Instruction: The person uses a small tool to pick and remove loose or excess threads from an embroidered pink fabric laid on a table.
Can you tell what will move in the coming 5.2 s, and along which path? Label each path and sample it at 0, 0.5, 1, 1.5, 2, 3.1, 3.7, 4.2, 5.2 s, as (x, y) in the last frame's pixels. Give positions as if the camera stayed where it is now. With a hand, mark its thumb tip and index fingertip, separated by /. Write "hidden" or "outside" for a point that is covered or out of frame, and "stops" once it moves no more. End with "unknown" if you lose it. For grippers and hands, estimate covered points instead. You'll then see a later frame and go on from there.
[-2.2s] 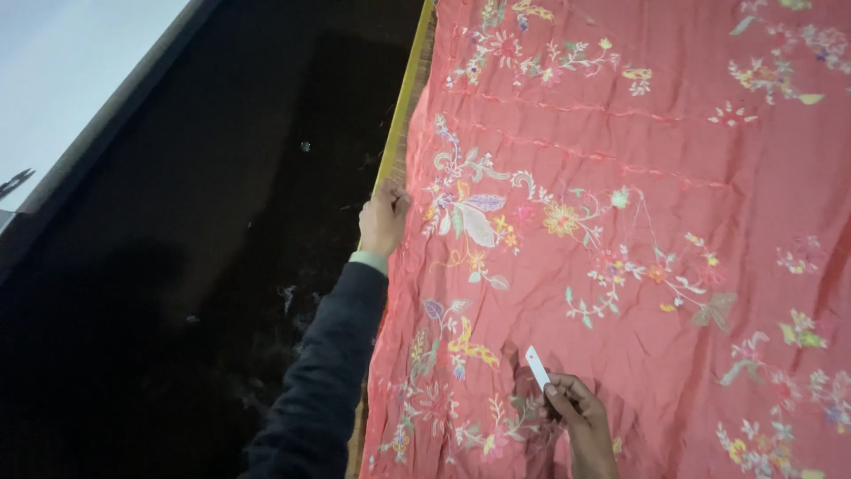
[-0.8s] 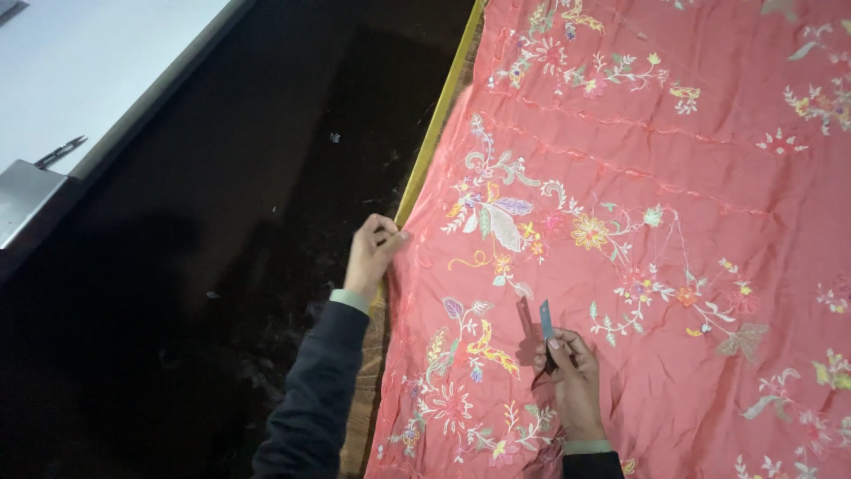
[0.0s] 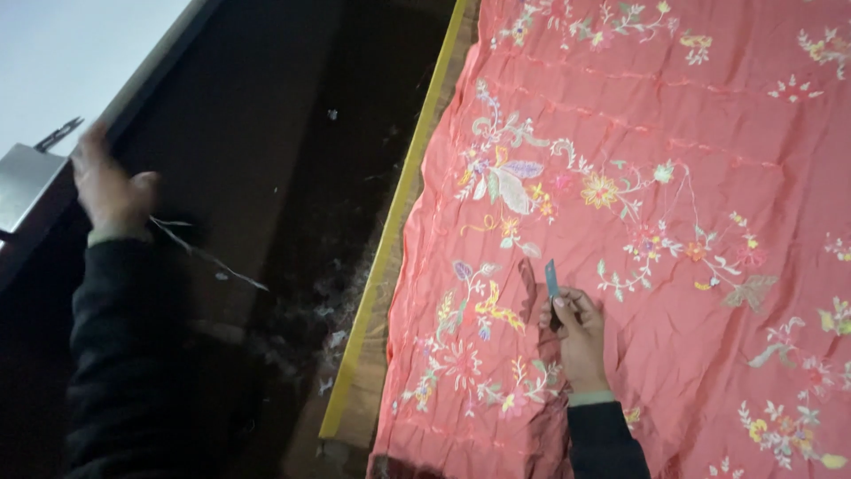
small flat metal blade: (553, 286) (621, 333) (541, 348) (477, 286) (480, 295) (469, 325) (460, 347) (460, 341) (446, 344)
pink embroidered fabric: (652, 216) (652, 216) (651, 241) (649, 237) (652, 244) (650, 248) (652, 254) stops
left hand: (128, 164)/(108, 143) (351, 283)/(349, 272) (450, 310)/(445, 314) (457, 321)/(451, 313) (458, 315)/(458, 307) (453, 334)/(453, 334) (444, 343)/(445, 346) (428, 346)/(430, 346) (394, 346)/(394, 348)
right hand: (557, 301)/(556, 297) (621, 352)/(622, 344) (550, 359)/(546, 352) (487, 295)/(484, 292) (488, 305)/(488, 302) (475, 329)/(472, 320) (467, 347)/(464, 337) (465, 357)/(462, 347) (454, 361)/(449, 349)

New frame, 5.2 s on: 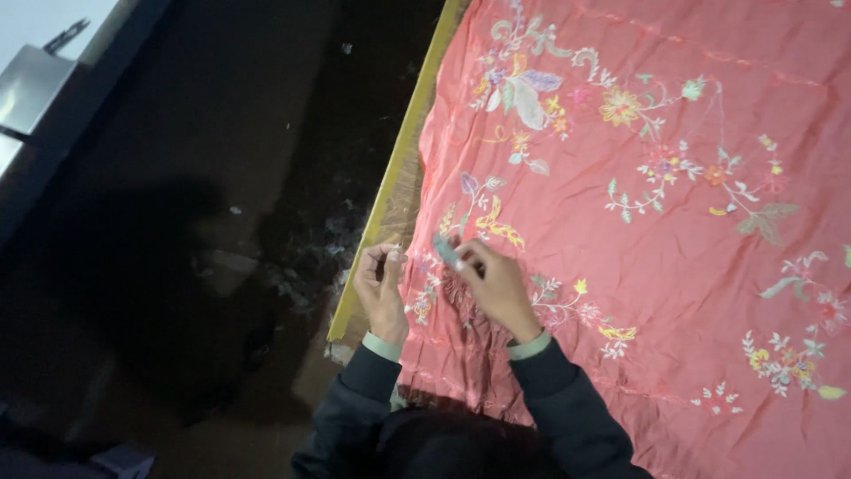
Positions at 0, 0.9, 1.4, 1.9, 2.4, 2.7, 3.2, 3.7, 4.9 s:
small flat metal blade: (449, 254) (482, 264) (476, 263) (423, 279) (402, 326) (408, 345) (485, 306) (482, 287) (430, 309)
left hand: (398, 249)/(398, 251) (415, 285)/(411, 283) (418, 284)/(418, 285) (410, 294)/(414, 292) (371, 308)/(375, 303) (386, 303)/(390, 299) (428, 285)/(424, 283) (421, 282)/(422, 282) (410, 309)/(410, 304)
right hand: (456, 271)/(452, 260) (489, 279)/(488, 270) (486, 273)/(484, 267) (432, 286)/(426, 274) (408, 331)/(404, 322) (419, 347)/(412, 337) (498, 314)/(493, 304) (492, 300)/(489, 291) (439, 314)/(432, 303)

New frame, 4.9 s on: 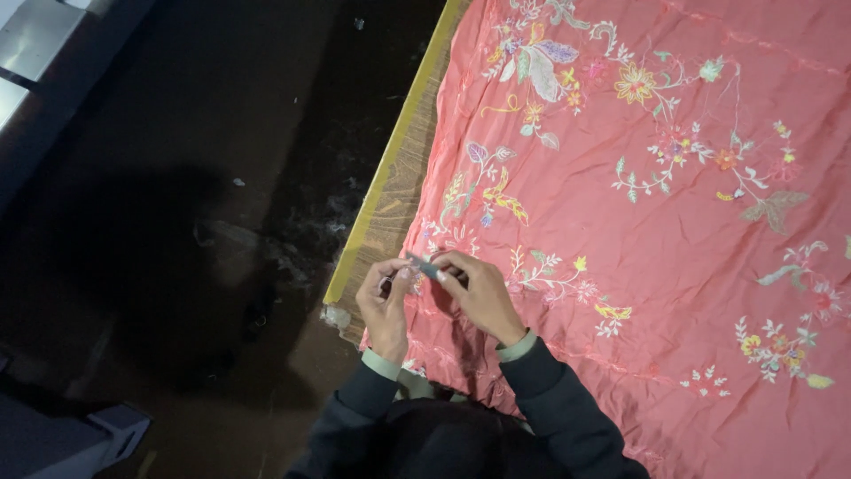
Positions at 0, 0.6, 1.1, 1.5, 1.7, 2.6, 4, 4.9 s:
small flat metal blade: (427, 269) (423, 296) (519, 277) (558, 244) (559, 231) (575, 165) (536, 24) (596, 140)
pink embroidered fabric: (674, 153) (679, 158) (675, 156) (675, 156) (675, 156) (675, 141) (688, 107) (673, 136)
left hand: (407, 265)/(407, 261) (397, 264)/(399, 262) (313, 114)/(309, 62) (462, 88)/(465, 93) (515, 81)/(528, 81) (504, 92)/(505, 91) (519, 34)/(526, 40) (543, 118)/(543, 118)
right hand: (435, 274)/(429, 262) (433, 300)/(428, 292) (530, 287)/(524, 274) (570, 258)/(562, 248) (571, 243)/(565, 235) (582, 177)/(579, 168) (539, 51)/(539, 37) (599, 157)/(603, 146)

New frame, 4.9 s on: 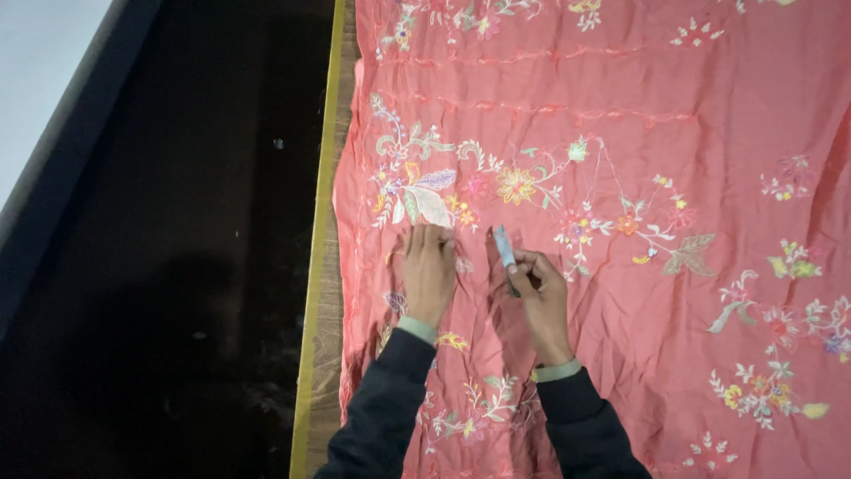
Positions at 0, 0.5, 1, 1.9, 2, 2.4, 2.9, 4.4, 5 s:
small flat metal blade: (505, 250) (459, 229) (440, 266) (508, 223) (508, 221) (513, 225) (498, 148) (464, 147) (460, 119)
left hand: (447, 243)/(447, 246) (450, 244)/(451, 243) (419, 251)/(422, 247) (436, 160)/(437, 162) (440, 153)/(445, 149) (431, 157)/(436, 160) (428, 153)/(423, 148) (447, 123)/(458, 126) (411, 109)/(424, 108)
right hand: (514, 266)/(514, 254) (470, 244)/(465, 227) (442, 266)/(436, 253) (520, 239)/(517, 229) (520, 237)/(515, 229) (524, 242)/(518, 235) (507, 165)/(506, 149) (481, 160)/(474, 151) (472, 139)/(464, 122)

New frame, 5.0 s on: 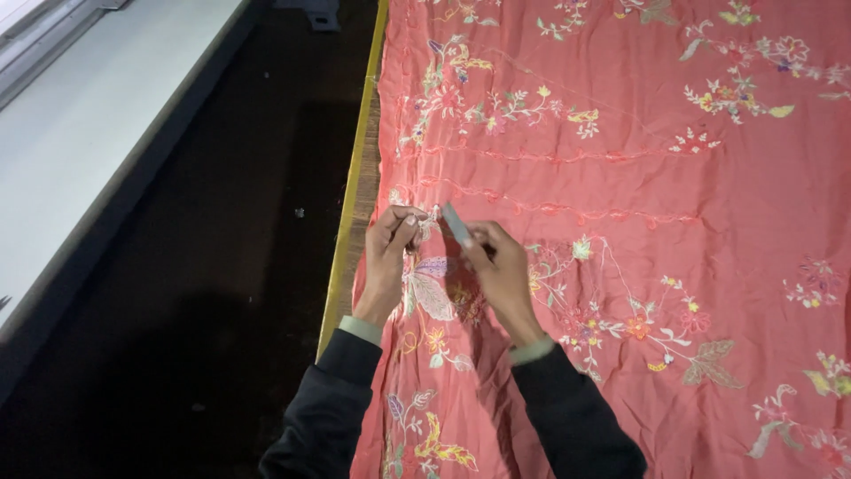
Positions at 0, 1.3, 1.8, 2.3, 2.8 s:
small flat metal blade: (457, 226) (464, 265) (490, 246) (452, 194) (423, 215)
pink embroidered fabric: (584, 319) (582, 317) (578, 314) (561, 301) (561, 297)
left hand: (411, 219)/(423, 217) (388, 242)/(396, 234) (429, 240)/(427, 240) (425, 237)/(421, 233) (418, 238)/(420, 238)
right hand: (469, 245)/(461, 229) (481, 279)/(474, 268) (499, 259)/(498, 251) (458, 209)/(459, 209) (438, 218)/(436, 211)

